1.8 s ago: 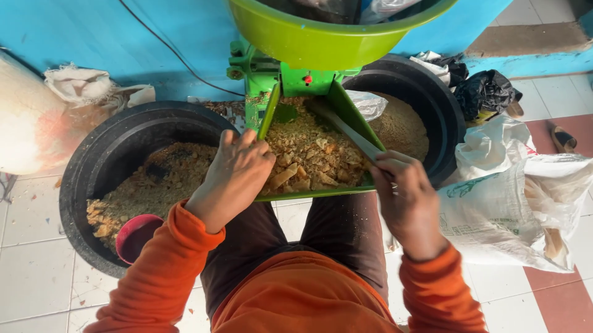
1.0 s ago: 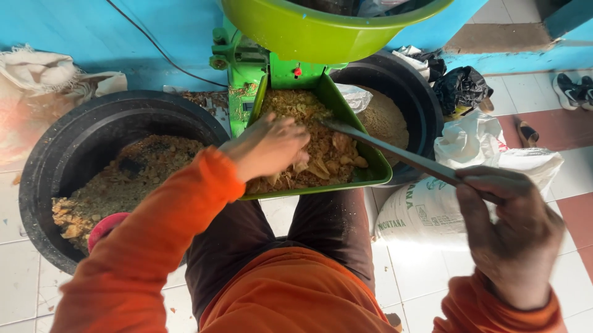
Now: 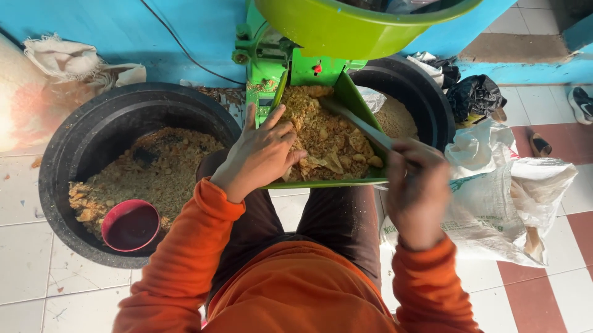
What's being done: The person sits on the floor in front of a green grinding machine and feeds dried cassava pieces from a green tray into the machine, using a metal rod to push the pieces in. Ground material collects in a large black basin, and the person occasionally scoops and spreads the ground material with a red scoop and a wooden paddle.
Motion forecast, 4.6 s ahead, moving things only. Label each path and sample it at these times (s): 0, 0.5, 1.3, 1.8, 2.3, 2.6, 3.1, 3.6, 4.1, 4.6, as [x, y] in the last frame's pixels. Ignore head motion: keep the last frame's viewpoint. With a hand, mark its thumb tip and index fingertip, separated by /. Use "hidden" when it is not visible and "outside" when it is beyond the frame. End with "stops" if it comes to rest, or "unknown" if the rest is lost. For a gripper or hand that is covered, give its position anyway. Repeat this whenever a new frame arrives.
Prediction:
long flat metal rod: [367, 130] [347, 127] [360, 123] [369, 132] [350, 118] [355, 120] [368, 128] [345, 115] [372, 125] [340, 120]
left hand: [303, 154]/[287, 143] [301, 154]/[289, 138] [305, 152]/[292, 136] [305, 151]/[293, 135] [304, 152]/[295, 132] [303, 153]/[294, 134] [301, 151]/[290, 137] [300, 151]/[291, 138] [299, 150]/[291, 134] [297, 153]/[286, 145]
right hand: [394, 152]/[413, 153] [356, 156]/[366, 152] [377, 155]/[381, 141] [388, 164]/[392, 152] [361, 147]/[362, 132] [370, 145]/[370, 135] [395, 158]/[398, 149] [358, 144]/[359, 132] [404, 151]/[406, 142] [351, 145]/[352, 131]

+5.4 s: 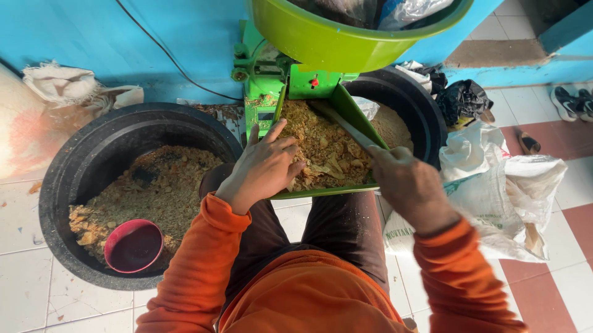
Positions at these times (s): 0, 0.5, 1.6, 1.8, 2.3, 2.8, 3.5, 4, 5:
long flat metal rod: [355, 134] [366, 128] [361, 132] [351, 129] [390, 133] [409, 145] [374, 132] [375, 142] [366, 132]
right hand: [372, 159]/[372, 144] [391, 150]/[391, 138] [379, 157]/[382, 147] [366, 154]/[369, 143] [418, 142]/[429, 137] [462, 168]/[445, 156] [412, 151]/[404, 146] [396, 168]/[399, 157] [385, 154]/[387, 144]

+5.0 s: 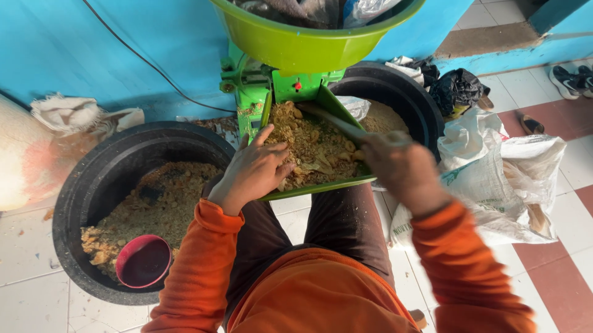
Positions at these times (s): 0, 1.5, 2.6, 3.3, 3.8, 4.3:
long flat metal rod: [346, 128] [334, 123] [335, 127] [346, 124] [400, 151] [353, 137]
right hand: [364, 146]/[367, 137] [346, 141]/[350, 131] [349, 151]/[353, 141] [364, 141]/[367, 135] [445, 162]/[445, 150] [380, 152]/[385, 148]

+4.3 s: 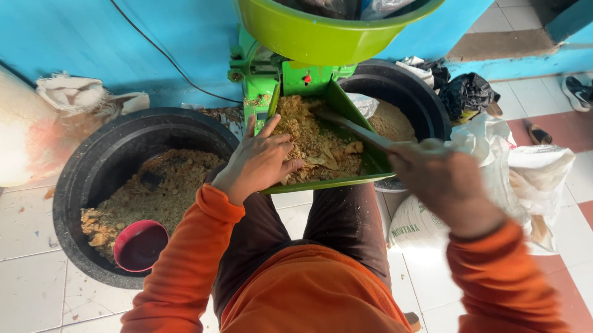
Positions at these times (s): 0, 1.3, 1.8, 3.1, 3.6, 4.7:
long flat metal rod: [366, 135] [428, 136] [423, 159] [363, 138] [340, 123] [389, 158]
pile of dried cassava pieces: [312, 143] [300, 128] [303, 125] [300, 124] [305, 130] [311, 150]
left hand: [302, 164]/[286, 152] [345, 169]/[352, 173] [319, 186]/[335, 176] [309, 165]/[309, 150] [299, 158]/[299, 155] [326, 106]/[328, 110]
right hand: [394, 152]/[399, 148] [490, 139]/[485, 128] [479, 185]/[470, 167] [382, 156]/[389, 151] [349, 140]/[355, 136] [423, 190]/[430, 177]

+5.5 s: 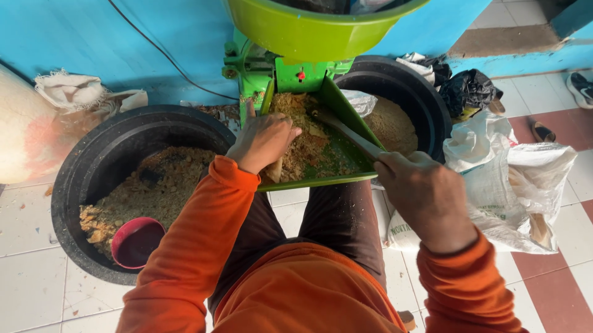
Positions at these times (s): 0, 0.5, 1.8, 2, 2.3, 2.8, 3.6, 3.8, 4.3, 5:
long flat metal rod: [357, 141] [346, 132] [333, 136] [330, 124] [384, 139] [358, 136] [375, 138] [395, 142] [399, 158] [362, 133]
pile of dried cassava pieces: [300, 141] [300, 141] [300, 141] [300, 141] [299, 148] [298, 130] [295, 137] [295, 152] [306, 153] [302, 132]
left hand: [297, 129]/[279, 138] [305, 128]/[284, 133] [306, 133]/[285, 130] [303, 136]/[284, 130] [304, 158]/[302, 155] [293, 167]/[284, 159] [273, 160]/[277, 159] [303, 135]/[300, 129] [316, 121]/[316, 127] [292, 142]/[290, 143]
right hand: [378, 165]/[385, 160] [363, 156]/[371, 153] [355, 158]/[364, 154] [341, 143]/[351, 144] [417, 166]/[421, 157] [375, 158]/[380, 149] [416, 171]/[420, 161] [442, 182]/[444, 167] [440, 192]/[447, 178] [389, 157]/[395, 152]

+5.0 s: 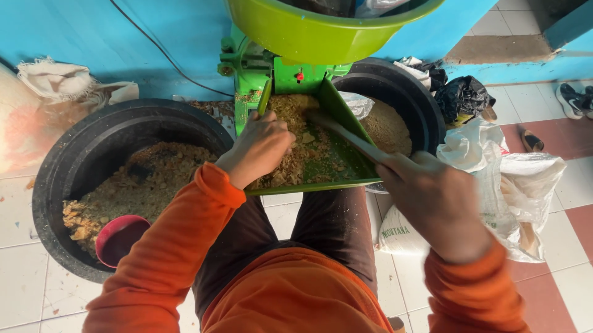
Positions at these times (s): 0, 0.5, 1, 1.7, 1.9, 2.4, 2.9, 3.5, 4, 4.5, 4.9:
long flat metal rod: [357, 142] [356, 141] [381, 157] [337, 132] [361, 148] [332, 133] [329, 127] [332, 141] [367, 150] [338, 145] [333, 143]
pile of dried cassava pieces: [295, 137] [294, 145] [295, 150] [291, 147] [290, 152] [288, 138] [288, 138] [288, 138] [285, 149] [284, 136] [284, 136]
left hand: [283, 146]/[281, 147] [285, 137]/[285, 142] [294, 101]/[292, 108] [273, 142]/[274, 142] [286, 106]/[289, 105] [262, 154]/[260, 156] [289, 147]/[270, 145] [290, 151]/[269, 141] [306, 140]/[286, 128] [279, 157]/[267, 155] [254, 155]/[258, 151]
right hand: [383, 170]/[390, 165] [369, 161]/[377, 157] [410, 191]/[413, 180] [346, 153]/[354, 147] [391, 179]/[397, 173] [343, 157]/[351, 156] [340, 154]/[356, 150] [352, 159]/[372, 163] [422, 182]/[441, 188] [373, 168]/[391, 174] [365, 163]/[383, 171]

